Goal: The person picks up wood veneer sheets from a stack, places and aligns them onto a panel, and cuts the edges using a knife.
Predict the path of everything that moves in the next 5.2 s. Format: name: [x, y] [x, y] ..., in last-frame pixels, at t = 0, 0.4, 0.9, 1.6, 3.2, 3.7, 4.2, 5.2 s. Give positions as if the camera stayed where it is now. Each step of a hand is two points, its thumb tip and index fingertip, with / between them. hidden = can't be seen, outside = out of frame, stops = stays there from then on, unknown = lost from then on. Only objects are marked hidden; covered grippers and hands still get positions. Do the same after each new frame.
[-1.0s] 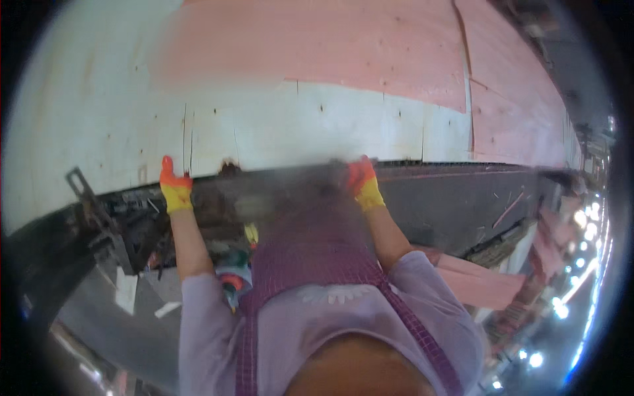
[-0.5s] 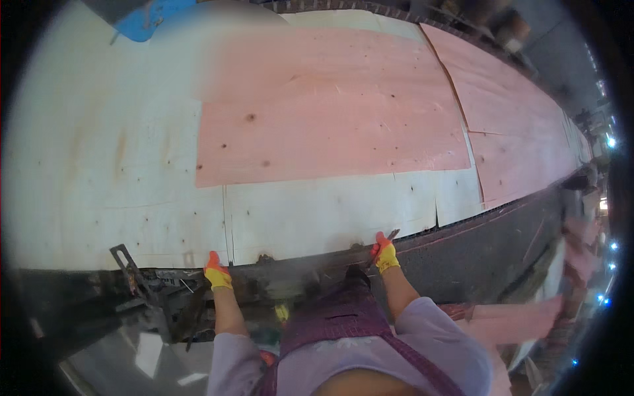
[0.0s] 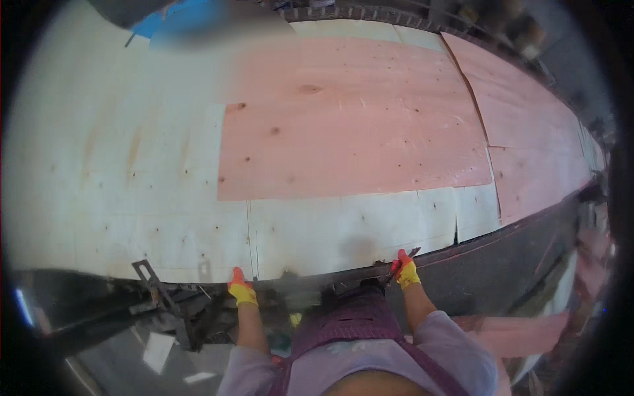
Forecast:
large pink veneer sheet: [352, 119] [352, 119] [352, 119] [378, 120] [370, 92] [386, 99] [368, 91] [215, 128]
small knife: [406, 260] [403, 260] [428, 203] [414, 191] [427, 157] [418, 160] [432, 167] [279, 252]
left hand: [234, 272]/[231, 270] [222, 266]/[231, 267] [239, 229]/[232, 234] [245, 186]/[249, 186] [279, 158]/[278, 156] [274, 152]/[278, 152] [288, 161]/[286, 158] [227, 269]/[207, 248]
right hand: [400, 249]/[398, 256] [399, 254]/[394, 260] [427, 192]/[422, 196] [417, 178]/[414, 184] [423, 148]/[424, 148] [420, 147]/[419, 152] [433, 154]/[429, 154] [277, 263]/[286, 233]

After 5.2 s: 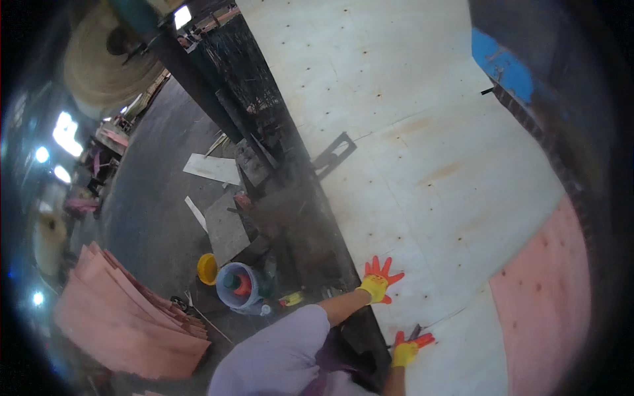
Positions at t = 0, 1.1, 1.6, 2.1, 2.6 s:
small knife: [412, 337] [403, 316] [404, 314] stops
left hand: [388, 302]/[403, 274] [74, 128]/[74, 114] [182, 141]/[210, 121] [547, 346]/[556, 347] [404, 268]/[423, 248]
right hand: [401, 338]/[432, 337] [396, 311]/[417, 309] [390, 315]/[423, 312] [391, 312]/[414, 311] [388, 313]/[417, 308]

